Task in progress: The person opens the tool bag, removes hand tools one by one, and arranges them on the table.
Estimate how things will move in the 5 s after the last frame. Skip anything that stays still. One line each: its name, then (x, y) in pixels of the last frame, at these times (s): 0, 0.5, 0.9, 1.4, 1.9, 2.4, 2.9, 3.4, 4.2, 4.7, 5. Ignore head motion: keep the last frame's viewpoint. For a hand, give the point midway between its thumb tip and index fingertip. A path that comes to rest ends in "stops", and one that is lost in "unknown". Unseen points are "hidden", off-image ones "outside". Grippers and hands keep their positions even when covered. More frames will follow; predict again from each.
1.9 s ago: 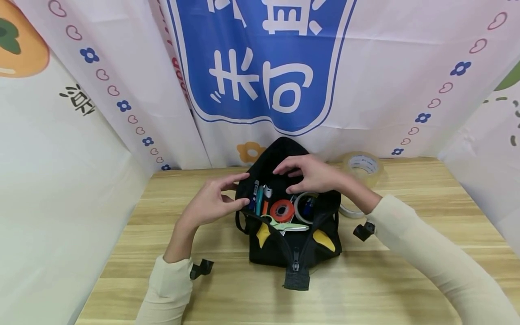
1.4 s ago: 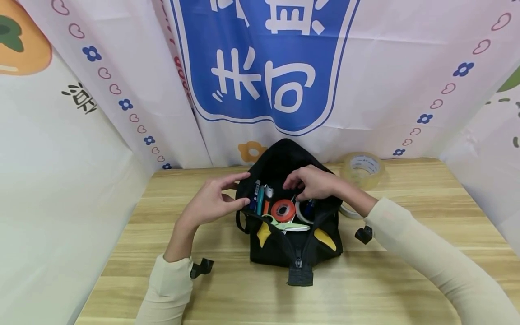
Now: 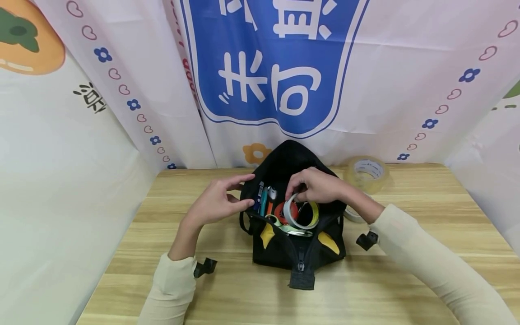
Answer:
white tape roll with yellow core: (301, 211) (299, 203) (319, 187) (352, 186) (379, 193) (394, 198) (395, 200) (397, 204) (393, 207) stops
right hand: (284, 200) (287, 186) (311, 172) (346, 173) (376, 182) (388, 186) (392, 188) (395, 192) (389, 187) (354, 181) (336, 177)

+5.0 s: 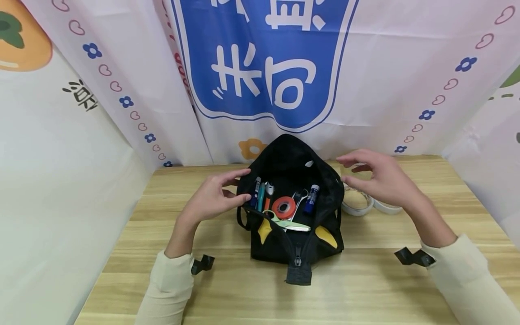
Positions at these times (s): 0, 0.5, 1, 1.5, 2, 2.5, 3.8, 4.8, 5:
small red tape roll: (284, 208) (284, 208) (284, 208) (284, 208) (281, 207) (277, 207) (284, 196) (313, 165) (324, 162)
right hand: (332, 171) (302, 173) (277, 189) (266, 200) (262, 213) (262, 217) (271, 200) (299, 170) (309, 167)

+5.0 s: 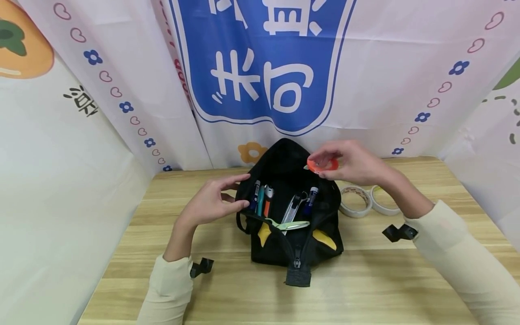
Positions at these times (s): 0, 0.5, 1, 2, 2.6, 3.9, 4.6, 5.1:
small red tape roll: (323, 164) (351, 166) (375, 170) (404, 174) (397, 177) (396, 181) stops
right hand: (308, 169) (336, 170) (361, 175) (387, 178) (383, 180) (332, 156) (290, 172) (274, 194)

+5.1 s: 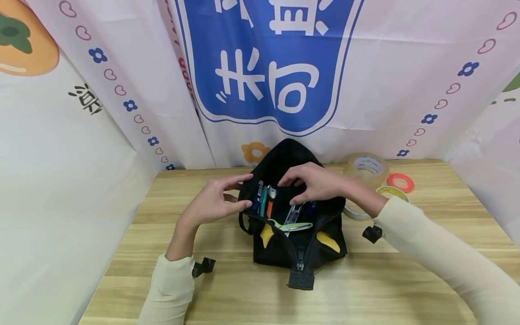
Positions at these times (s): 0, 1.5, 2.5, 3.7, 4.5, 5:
light green scissors: (290, 227) (283, 215) (324, 165) (424, 177) (439, 198) (440, 201)
right hand: (278, 195) (276, 215) (316, 169) (414, 177) (433, 196) unknown

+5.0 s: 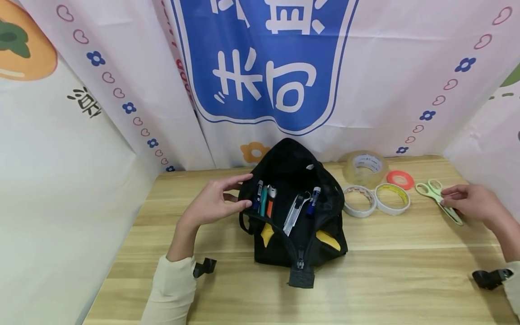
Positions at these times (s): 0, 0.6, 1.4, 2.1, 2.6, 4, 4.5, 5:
silver and black utility knife: (293, 215) (293, 215) (293, 215) (293, 215) (293, 215) (288, 212) (283, 206) (293, 183)

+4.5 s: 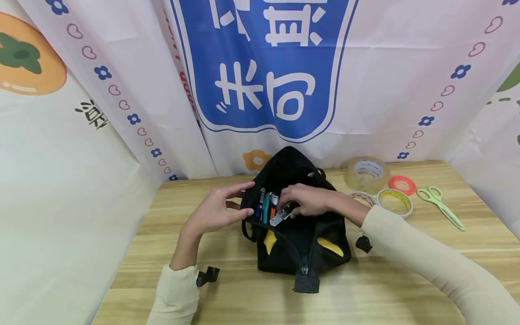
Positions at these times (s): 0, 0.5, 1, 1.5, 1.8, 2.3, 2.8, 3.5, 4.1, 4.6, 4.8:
silver and black utility knife: (285, 212) (293, 189) (334, 184) (367, 213) (374, 226) (379, 239) (376, 246) (372, 251) stops
right hand: (277, 214) (279, 192) (316, 181) (348, 202) (356, 212) (359, 225) (356, 234) (356, 238) (351, 218) (336, 192) (326, 183)

